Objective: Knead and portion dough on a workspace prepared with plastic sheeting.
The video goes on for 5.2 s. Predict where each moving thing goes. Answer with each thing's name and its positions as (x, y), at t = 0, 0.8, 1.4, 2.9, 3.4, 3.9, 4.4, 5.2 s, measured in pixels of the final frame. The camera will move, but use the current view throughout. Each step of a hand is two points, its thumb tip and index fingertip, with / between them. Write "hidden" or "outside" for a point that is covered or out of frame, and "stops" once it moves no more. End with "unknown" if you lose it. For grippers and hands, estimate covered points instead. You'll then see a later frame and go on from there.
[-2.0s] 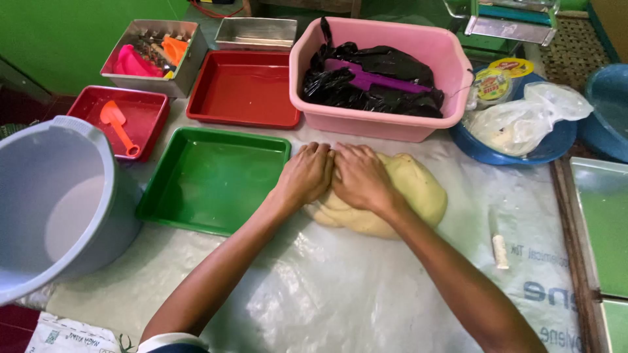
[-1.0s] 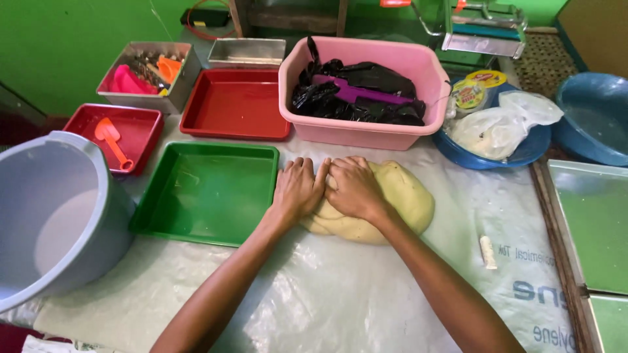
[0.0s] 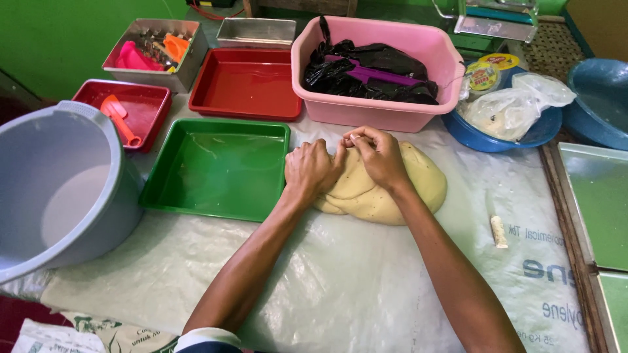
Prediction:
small dough ball: hidden hidden hidden (362, 164) (378, 158) (388, 155) (398, 151) (408, 159)
left hand: (342, 143)/(322, 160) (336, 154)/(315, 158) (335, 153)/(317, 160) (357, 198)/(343, 142) (361, 183)/(348, 151) (374, 177)/(361, 153) (370, 171)/(363, 160) (367, 171)/(366, 157)
right hand: (352, 139)/(341, 138) (352, 137)/(343, 136) (352, 137)/(342, 138) (340, 178)/(344, 163) (351, 155)/(353, 149) (360, 145)/(369, 145) (379, 132)/(385, 136) (405, 130)/(397, 143)

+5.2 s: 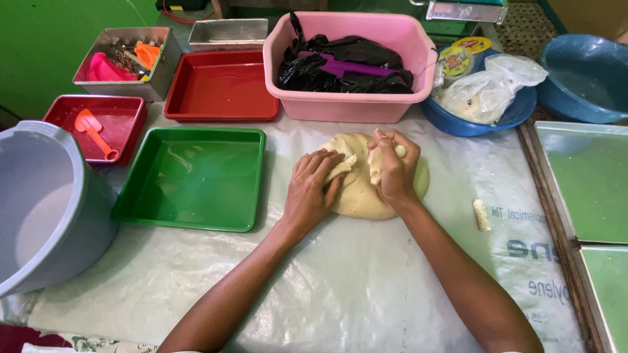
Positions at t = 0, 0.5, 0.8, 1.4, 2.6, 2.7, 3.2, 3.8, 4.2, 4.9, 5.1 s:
small dough ball: (386, 157) (344, 161) (335, 157) (340, 176) (349, 184) (348, 183) (341, 173) (339, 172) (335, 172) (326, 176) (325, 174)
left hand: (345, 173)/(343, 159) (330, 157)/(327, 122) (353, 141)/(346, 124) (369, 172)/(358, 184) (368, 185)/(356, 175) (364, 183)/(353, 181) (347, 178)/(346, 164) (357, 183)/(351, 182) (356, 177)/(351, 185) (339, 172)/(346, 177) (352, 170)/(342, 188)
right hand: (380, 129)/(374, 142) (366, 154)/(335, 132) (340, 167)/(327, 143) (377, 154)/(368, 124) (361, 158)/(350, 148) (359, 159)/(350, 151) (339, 173)/(339, 161) (347, 167)/(341, 164) (363, 150)/(355, 147) (346, 179)/(343, 164) (351, 170)/(341, 156)

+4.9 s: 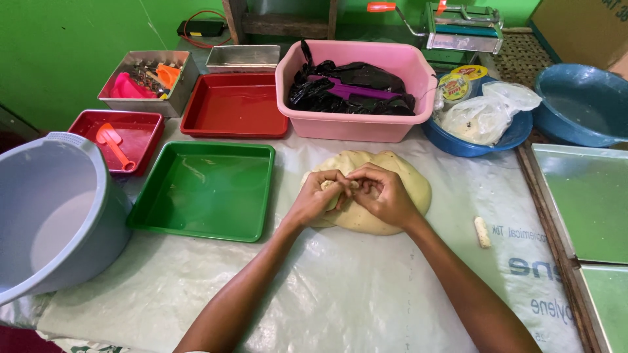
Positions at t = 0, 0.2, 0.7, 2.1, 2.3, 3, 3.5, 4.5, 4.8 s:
small dough ball: (331, 192) (330, 189) (328, 196) (330, 185) (348, 195) (367, 201) (359, 209) (374, 214) (374, 209)
left hand: (344, 188)/(350, 193) (356, 187)/(346, 203) (332, 170)/(346, 195) (346, 182)/(346, 174) (331, 155)/(360, 154) (347, 174)/(373, 151) (351, 197)/(355, 143) (381, 246)/(385, 146) (370, 192)/(361, 148)
right hand: (350, 195)/(347, 181) (355, 187)/(345, 173) (351, 184)/(346, 179) (367, 180)/(359, 164) (348, 197)/(345, 164) (366, 217)/(383, 137) (357, 227)/(356, 141) (361, 219)/(377, 167) (392, 195)/(379, 143)

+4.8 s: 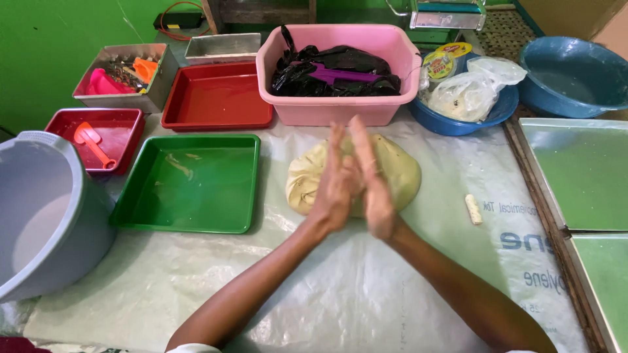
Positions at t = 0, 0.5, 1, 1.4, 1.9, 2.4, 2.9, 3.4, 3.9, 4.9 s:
small dough ball: (355, 181) (353, 152) (353, 159) (350, 170) (346, 172) (346, 174) (349, 169) (349, 174) (342, 167) (334, 171)
left hand: (349, 162)/(341, 123) (373, 155)/(362, 142) (346, 142)/(354, 154) (357, 157)/(351, 153) (350, 180)/(342, 134) (349, 162)/(342, 136) (349, 160)/(342, 138) (354, 175)/(347, 139) (344, 167)/(343, 139) (354, 184)/(351, 144)
right hand: (369, 162)/(358, 116) (386, 150)/(363, 118) (329, 165)/(339, 143) (331, 179)/(323, 149) (329, 187)/(327, 153) (322, 183)/(326, 154) (333, 172)/(335, 164) (331, 190)/(332, 172) (331, 181)/(332, 151) (327, 174)/(324, 155)

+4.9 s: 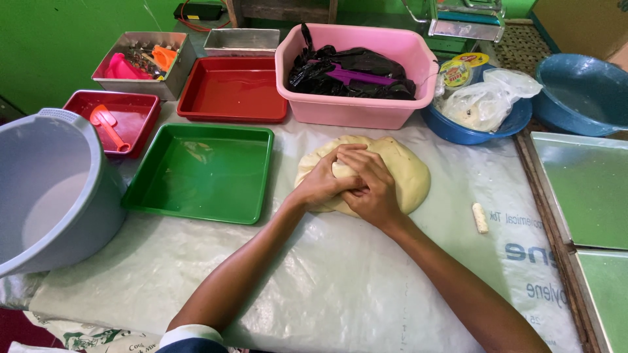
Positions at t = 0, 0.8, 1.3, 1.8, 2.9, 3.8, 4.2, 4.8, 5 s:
small dough ball: (344, 173) (344, 173) (340, 172) (354, 174) (357, 176) (354, 169) (351, 179) stops
left hand: (363, 186)/(363, 147) (364, 189)/(358, 141) (335, 149)/(346, 136) (355, 171)/(349, 136) (350, 164)/(349, 142) (354, 164)/(354, 143) (359, 176)/(358, 142) (361, 182)/(358, 143) (362, 186)/(359, 142)
right hand: (338, 175)/(337, 156) (341, 179)/(339, 153) (329, 186)/(334, 154) (342, 181)/(349, 153) (338, 181)/(341, 157) (342, 179)/(349, 145) (334, 184)/(346, 158) (339, 185)/(345, 159) (338, 183)/(342, 164)

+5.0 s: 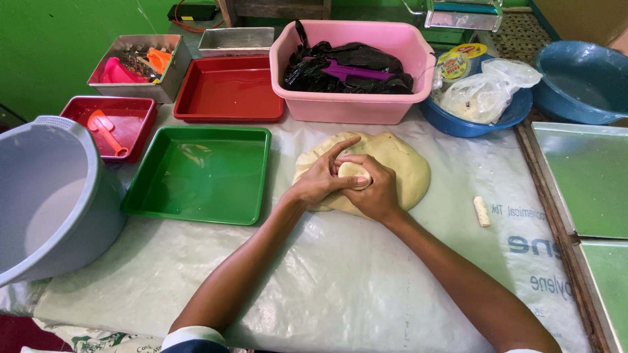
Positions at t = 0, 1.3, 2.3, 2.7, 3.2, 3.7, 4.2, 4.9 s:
small dough ball: (354, 176) (356, 178) (367, 173) (364, 175) (362, 177) (359, 179) (355, 168) (364, 155)
left hand: (361, 183)/(358, 139) (355, 172)/(356, 146) (353, 155)/(362, 146) (355, 169)/(359, 144) (363, 177)/(363, 139) (367, 179)/(364, 140) (346, 148)/(355, 139) (333, 123)/(349, 122)
right hand: (337, 180)/(340, 161) (338, 181)/(342, 166) (350, 171)/(353, 154) (348, 173)/(349, 153) (342, 180)/(346, 156) (339, 183)/(342, 159) (348, 175)/(353, 143) (352, 154)/(352, 133)

